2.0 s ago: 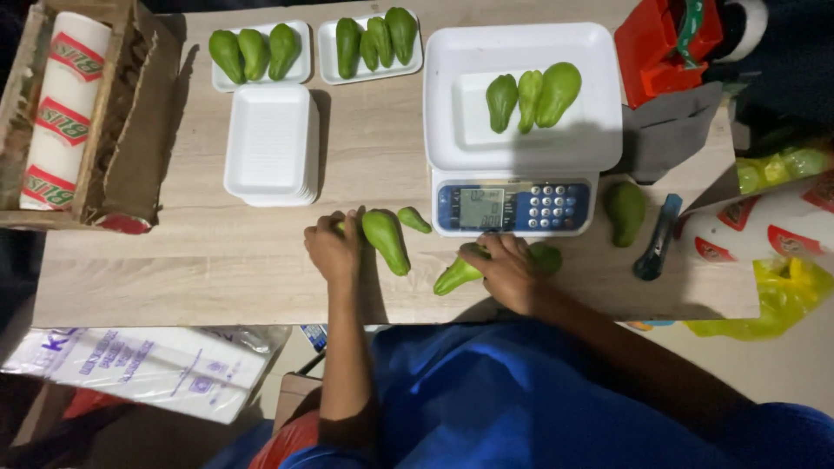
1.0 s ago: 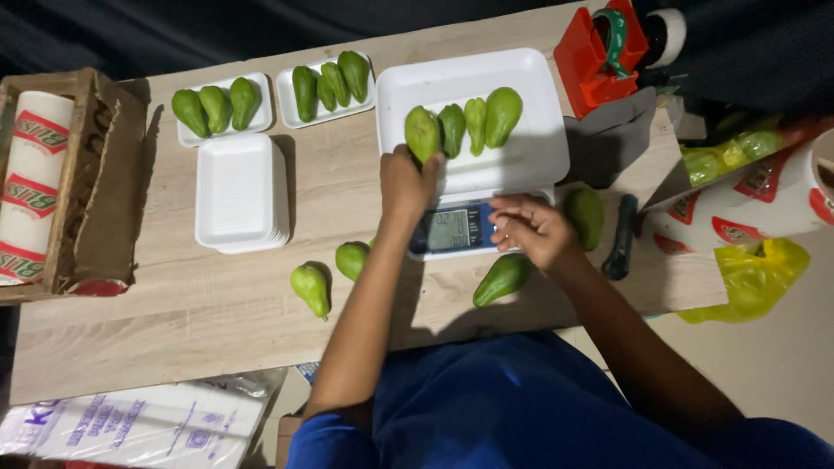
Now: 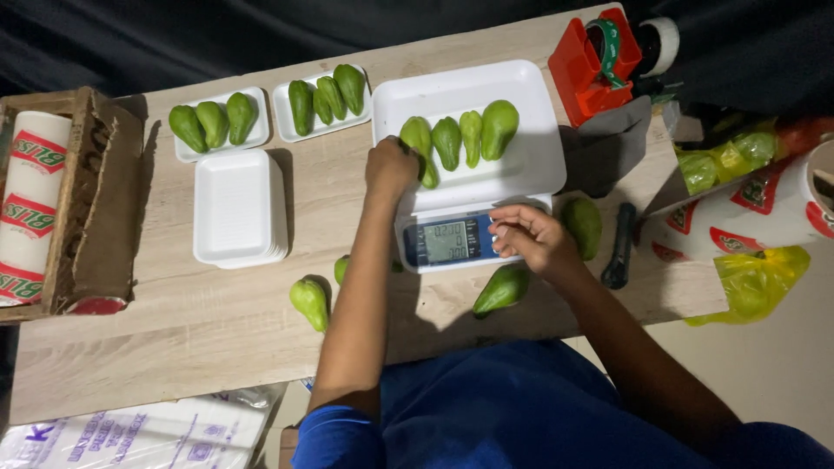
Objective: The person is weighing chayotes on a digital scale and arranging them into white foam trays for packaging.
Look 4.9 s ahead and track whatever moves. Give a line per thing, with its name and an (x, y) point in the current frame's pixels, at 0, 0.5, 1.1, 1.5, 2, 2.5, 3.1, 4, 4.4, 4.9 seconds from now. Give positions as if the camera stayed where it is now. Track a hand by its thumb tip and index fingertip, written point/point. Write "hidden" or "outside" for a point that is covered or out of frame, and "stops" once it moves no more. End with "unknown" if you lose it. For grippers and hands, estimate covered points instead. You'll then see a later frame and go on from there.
long light green chayote: (418, 147) (420, 145) (417, 144) (417, 144) (417, 144) (420, 126) (393, 113) (325, 203) (309, 216) (309, 216)
dark green pear-shaped chayote: (502, 289) (502, 289) (502, 289) (502, 289) (502, 289) (502, 289) (495, 287) (427, 298) (421, 304) (421, 304)
left hand: (414, 153)/(404, 153) (416, 139)/(396, 139) (347, 133)/(345, 156) (253, 186)/(251, 223) (339, 146)/(331, 167) (431, 137)/(400, 113) (409, 117)/(370, 97) (333, 223)/(312, 197) (364, 355)/(348, 344) outside
right hand: (501, 231)/(494, 215) (508, 235)/(500, 219) (523, 234)/(515, 219) (525, 232)/(518, 217) (526, 240)/(518, 226) (547, 256)/(537, 246) (508, 275)/(525, 258) (420, 305)/(421, 268) (465, 319)/(459, 300) (461, 455)/(455, 455)

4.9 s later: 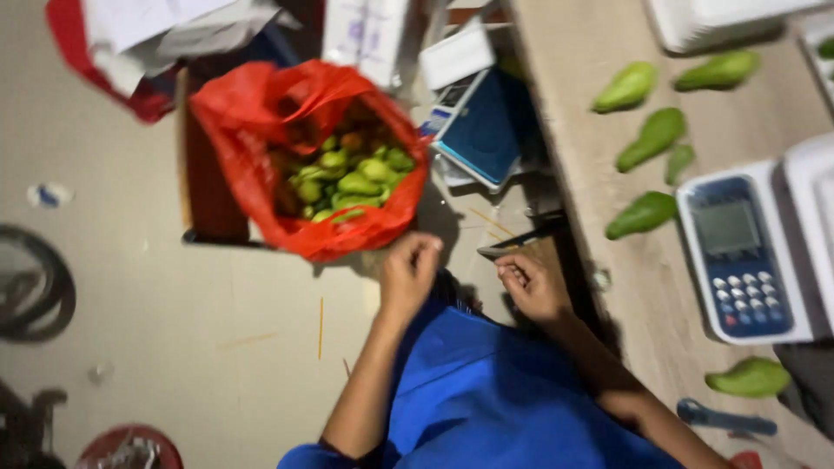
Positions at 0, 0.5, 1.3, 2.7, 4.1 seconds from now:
wrinkled green chayote: hidden hidden (387, 163) (404, 246) (405, 255)
left hand: (434, 246)/(439, 247) (350, 180)/(352, 174) (387, 164)/(379, 148) (366, 216)/(382, 208) (333, 207)/(328, 205)
right hand: (502, 273)/(499, 267) (381, 260)/(372, 206) (407, 206)/(416, 177) (384, 208)/(398, 194) (461, 197)/(416, 185)

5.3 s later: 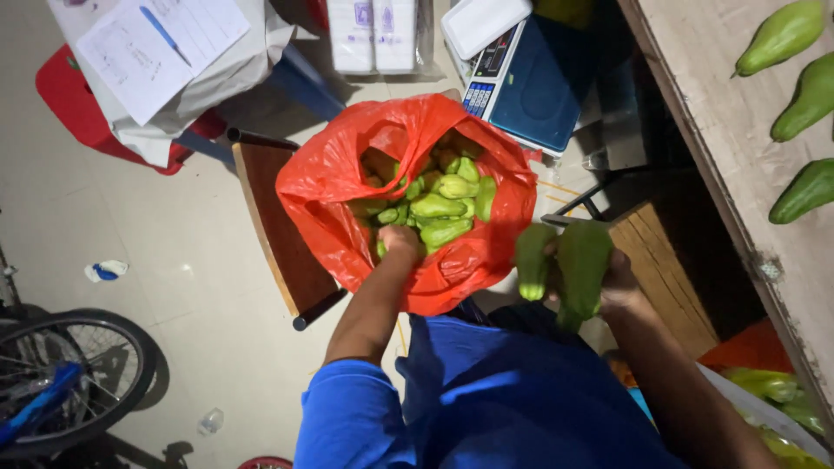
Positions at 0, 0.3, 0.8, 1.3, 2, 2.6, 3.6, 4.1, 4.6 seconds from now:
slender pale green chayote: hidden (420, 228) (616, 229) (825, 253) outside outside stops
small dark green chayote: hidden hidden (551, 262) (771, 269) hidden hidden (791, 151) (696, 37) (693, 36)
pale ridged chayote: (534, 259) (548, 257) (693, 278) outside outside outside outside outside outside
large grooved chayote: (584, 267) (604, 267) (809, 301) outside outside outside outside outside outside
wrinkled green chayote: (569, 317) (582, 316) (731, 341) outside outside hidden outside hidden hidden
left hand: (420, 246)/(405, 238) (414, 214)/(409, 210) (588, 216)/(599, 196) outside outside outside outside outside outside
right hand: (634, 241)/(548, 234) (655, 241)/(560, 236) outside/(700, 261) outside outside outside outside outside outside

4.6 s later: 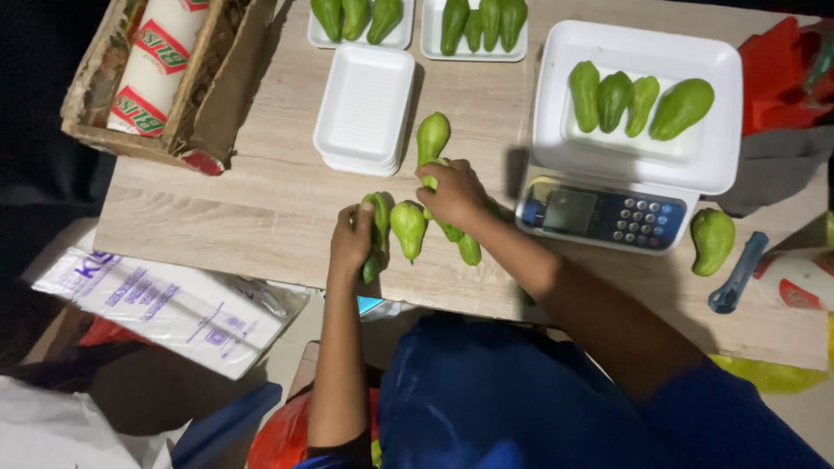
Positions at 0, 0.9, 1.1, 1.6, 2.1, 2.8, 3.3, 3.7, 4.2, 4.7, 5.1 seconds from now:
large smooth chayote: (682, 108) (682, 108) (682, 108) (682, 108) (682, 108) (680, 110) (682, 109) (681, 112) (697, 109) (764, 208) (796, 263)
small dark green chayote: (370, 267) (355, 251) (341, 249) (360, 210) (359, 256) (374, 286) (405, 283) (433, 281) (472, 278) hidden hidden
wrinkled green chayote: hidden (435, 206) (438, 213) (449, 233) (458, 231) (458, 231) (458, 231) (457, 233) (478, 227) (712, 109) (688, 114)
left hand: (367, 200)/(357, 207) (311, 226)/(328, 223) (299, 237)/(316, 233) (346, 224)/(345, 205) (345, 236)/(342, 238) (338, 253)/(346, 269) (450, 264)/(428, 225) (459, 254)/(448, 214) (458, 231)/(463, 200) (747, 113)/(705, 82) (671, 124)/(654, 94)
right hand: (418, 190)/(417, 173) (427, 228)/(433, 190) (427, 225)/(433, 197) (446, 261)/(435, 211) (709, 124)/(695, 113) (670, 102)/(703, 82) (670, 105)/(703, 84) (675, 99)/(706, 81) (682, 108)/(718, 78) (751, 213)/(777, 170) (775, 266)/(800, 232)

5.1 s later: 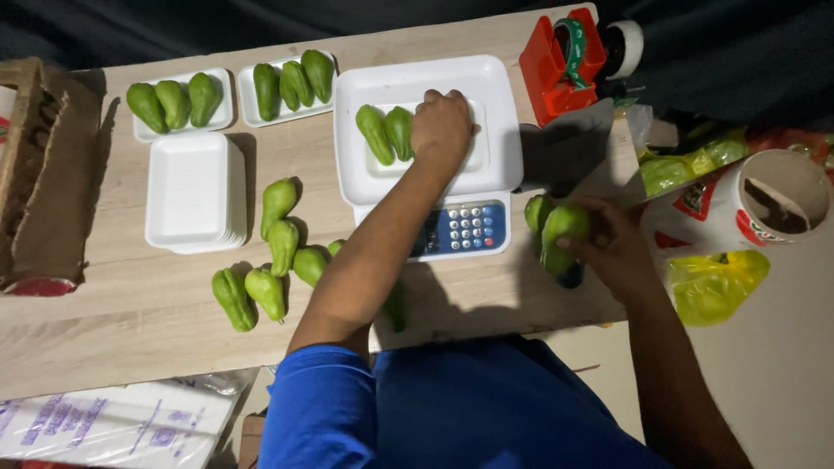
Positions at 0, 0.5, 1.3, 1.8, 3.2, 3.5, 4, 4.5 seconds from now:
large smooth chayote: (564, 236) (509, 263) (449, 290) stops
left hand: (472, 129)/(447, 107) (322, 183)/(325, 182) (346, 162)/(334, 142) (376, 122)/(357, 109) (410, 116)/(401, 84) (414, 119)/(399, 99) (415, 123)/(404, 92) (413, 106)/(379, 73)
right hand: (558, 241)/(576, 203) (510, 275)/(513, 227) (447, 303)/(448, 261) (438, 143)/(462, 107) (408, 84)/(415, 76) (432, 94)/(432, 86) (457, 119)/(458, 95) (457, 107)/(471, 88)

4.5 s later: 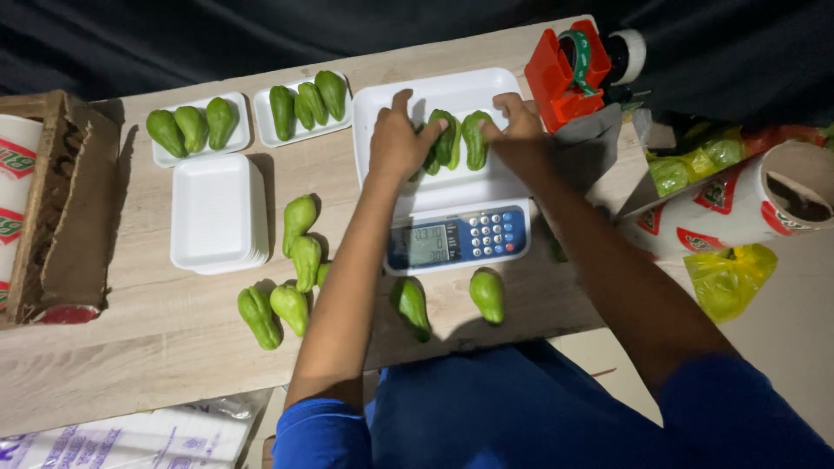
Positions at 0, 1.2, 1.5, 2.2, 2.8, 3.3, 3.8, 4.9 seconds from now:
slender pale green chayote: hidden (389, 143) (389, 143) (389, 143) (389, 143) (389, 143) (389, 143) (398, 168)
small dark green chayote: (442, 133) (449, 131) (461, 127) (460, 138) (464, 132) (460, 143) stops
thin light green chayote: (453, 147) (453, 147) (452, 151) (448, 158) (448, 162) (449, 165) (447, 164) (436, 151)
left hand: (444, 121)/(408, 93) (451, 138)/(442, 109) (467, 129)/(457, 107) (439, 129)/(444, 100) (448, 176)/(448, 119) (458, 159)/(452, 102) (464, 145)/(466, 123) (422, 175)/(400, 129)
right hand: (482, 121)/(495, 103) (475, 141)/(492, 109) (474, 139)/(488, 108) (480, 144)/(493, 107) (462, 154)/(458, 113) (470, 159)/(463, 107) (486, 148)/(480, 113) (483, 159)/(491, 109)

